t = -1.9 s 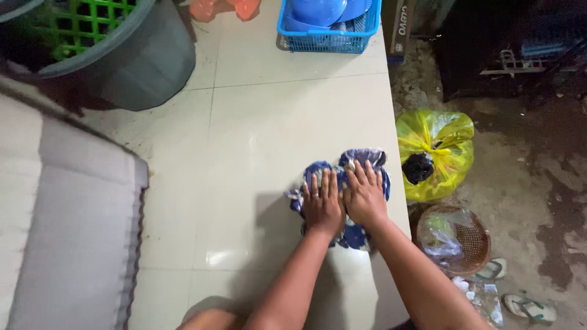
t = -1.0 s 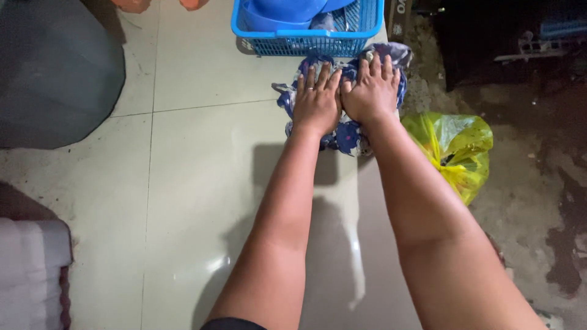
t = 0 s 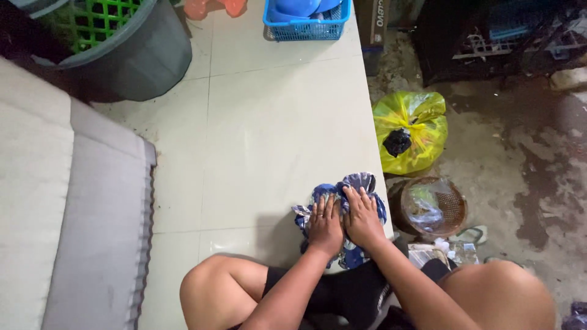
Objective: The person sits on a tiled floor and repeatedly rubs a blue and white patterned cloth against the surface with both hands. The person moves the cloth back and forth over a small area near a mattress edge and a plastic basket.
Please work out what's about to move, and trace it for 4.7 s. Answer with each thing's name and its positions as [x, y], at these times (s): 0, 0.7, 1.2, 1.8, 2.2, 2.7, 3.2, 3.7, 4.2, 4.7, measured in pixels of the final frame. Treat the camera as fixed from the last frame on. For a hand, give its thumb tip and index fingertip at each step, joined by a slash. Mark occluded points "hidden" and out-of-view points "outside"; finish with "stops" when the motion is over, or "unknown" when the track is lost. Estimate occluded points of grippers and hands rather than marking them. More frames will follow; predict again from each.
blue and white patterned cloth: [342, 218] [351, 161] [346, 83] [344, 115] [340, 196] [313, 191] [317, 100] [340, 121] [318, 219] [308, 208]
left hand: [340, 216]/[339, 201] [348, 154]/[352, 139] [343, 86]/[347, 65] [341, 113]/[344, 100] [335, 196]/[335, 177] [314, 192]/[299, 176] [318, 99]/[309, 86] [337, 117]/[339, 101] [309, 217]/[307, 197] [302, 198]/[293, 183]
right hand: [345, 214]/[344, 189] [355, 147]/[362, 132] [350, 68]/[353, 57] [348, 107]/[349, 93] [343, 190]/[343, 170] [309, 185]/[301, 167] [317, 90]/[312, 79] [344, 110]/[357, 95] [314, 219]/[325, 187] [307, 201]/[309, 180]

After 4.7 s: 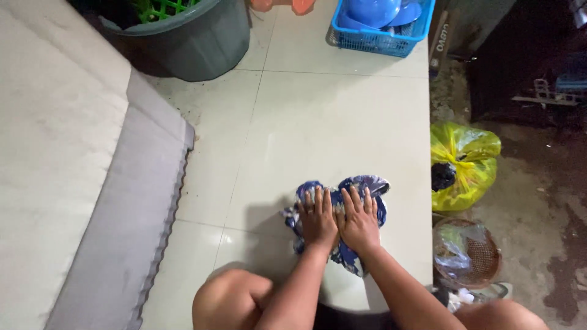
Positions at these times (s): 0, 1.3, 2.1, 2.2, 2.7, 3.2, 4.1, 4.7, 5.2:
blue and white patterned cloth: [338, 220] [306, 102] [273, 204] [269, 187] [254, 104] [249, 99] [271, 208] [254, 100] [249, 115]
left hand: [333, 208]/[328, 190] [306, 98]/[304, 85] [264, 204]/[263, 180] [266, 181]/[258, 162] [251, 97]/[245, 85] [243, 95]/[240, 80] [271, 200]/[266, 180] [251, 92]/[246, 78] [246, 109]/[240, 96]
right hand: [338, 212]/[343, 191] [308, 100]/[308, 87] [272, 196]/[270, 181] [268, 179]/[265, 163] [252, 94]/[250, 81] [250, 92]/[246, 84] [275, 202]/[273, 180] [250, 89]/[253, 76] [251, 110]/[247, 97]

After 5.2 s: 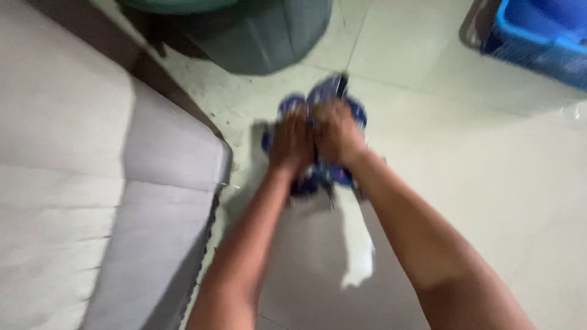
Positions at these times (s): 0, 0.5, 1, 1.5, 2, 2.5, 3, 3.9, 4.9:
blue and white patterned cloth: [314, 138] [300, 158] [283, 129] [296, 116] [311, 158] [328, 118] [331, 121] [279, 325] [357, 98]
left hand: [311, 130]/[306, 109] [295, 156]/[277, 135] [272, 115]/[265, 95] [291, 100]/[281, 80] [304, 147]/[299, 127] [328, 98]/[319, 83] [326, 108]/[320, 88] [276, 313]/[270, 282] unknown
right hand: [317, 130]/[315, 111] [292, 127]/[290, 112] [279, 106]/[275, 100] [299, 95]/[293, 75] [309, 142]/[306, 124] [330, 100]/[332, 80] [332, 107]/[329, 83] [280, 322]/[274, 291] [368, 79]/[376, 63]

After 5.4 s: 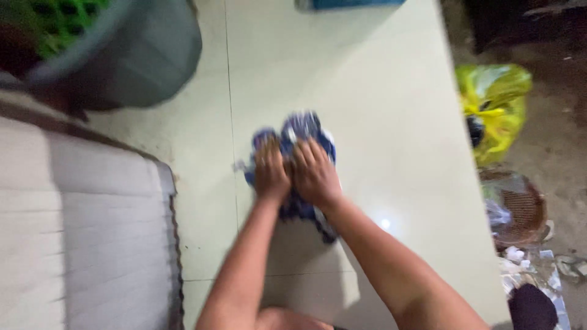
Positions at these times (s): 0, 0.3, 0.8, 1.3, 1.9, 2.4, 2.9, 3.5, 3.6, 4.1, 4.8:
blue and white patterned cloth: [293, 174] [345, 247] [401, 313] [395, 252] [395, 128] [421, 222] [437, 299] [416, 159] [416, 156] [411, 205] [414, 213]
left hand: [286, 156]/[276, 136] [341, 233]/[321, 209] [392, 311]/[366, 283] [399, 244]/[398, 219] [396, 116]/[393, 94] [420, 221]/[419, 197] [437, 301]/[434, 272] [414, 161]/[414, 136] [412, 152]/[412, 128] [413, 207]/[404, 184] [411, 220]/[413, 188]
right hand: [293, 166]/[293, 150] [351, 252]/[352, 229] [411, 312]/[437, 281] [403, 239]/[416, 215] [401, 109]/[413, 89] [426, 210]/[443, 189] [439, 284]/[460, 260] [420, 142]/[432, 124] [416, 133]/[430, 115] [410, 189]/[420, 165] [421, 193]/[431, 174]

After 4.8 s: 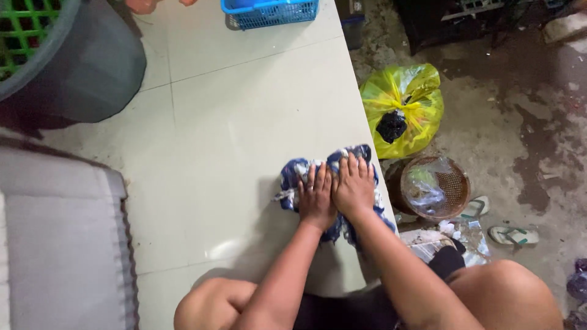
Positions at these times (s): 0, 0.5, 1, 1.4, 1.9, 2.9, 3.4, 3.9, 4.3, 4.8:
blue and white patterned cloth: [332, 193] [331, 119] [343, 190] [351, 228] [340, 157] [316, 66] [322, 166] [331, 244] [330, 232] [298, 148]
left hand: [332, 200]/[330, 173] [329, 110]/[329, 97] [340, 181]/[341, 169] [349, 222]/[350, 206] [334, 151]/[338, 136] [314, 69]/[313, 50] [314, 162]/[315, 147] [326, 242]/[320, 222] [325, 223]/[317, 206] [292, 142]/[291, 125]
right hand: [335, 176]/[343, 160] [331, 100]/[338, 87] [344, 174]/[352, 158] [352, 209]/[359, 194] [342, 139]/[345, 126] [317, 56]/[320, 43] [320, 154]/[320, 138] [328, 231]/[330, 211] [324, 213]/[322, 196] [295, 132]/[294, 119]

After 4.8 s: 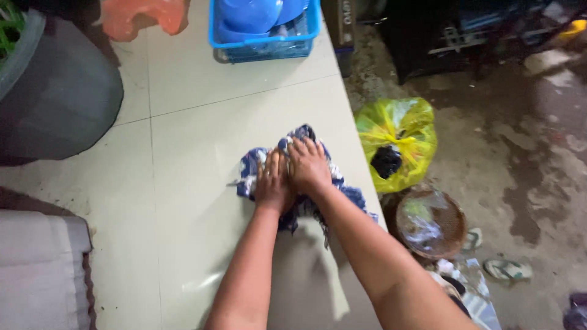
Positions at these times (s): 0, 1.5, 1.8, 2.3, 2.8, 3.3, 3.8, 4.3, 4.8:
blue and white patterned cloth: [293, 179] [327, 283] [326, 290] [314, 226] [300, 153] [289, 114] [311, 209] [340, 306] [339, 270]
left hand: [286, 172]/[286, 154] [319, 278]/[314, 252] [321, 280]/[314, 256] [305, 219]/[308, 199] [293, 144]/[296, 124] [285, 108]/[284, 86] [306, 202]/[301, 180] [335, 300]/[333, 271] [332, 253]/[334, 235]
right hand: [289, 161]/[289, 146] [326, 260]/[327, 240] [325, 267]/[328, 244] [314, 207]/[316, 189] [300, 130]/[305, 117] [288, 90]/[295, 78] [310, 188]/[313, 170] [342, 281]/[350, 261] [341, 241]/[350, 225]

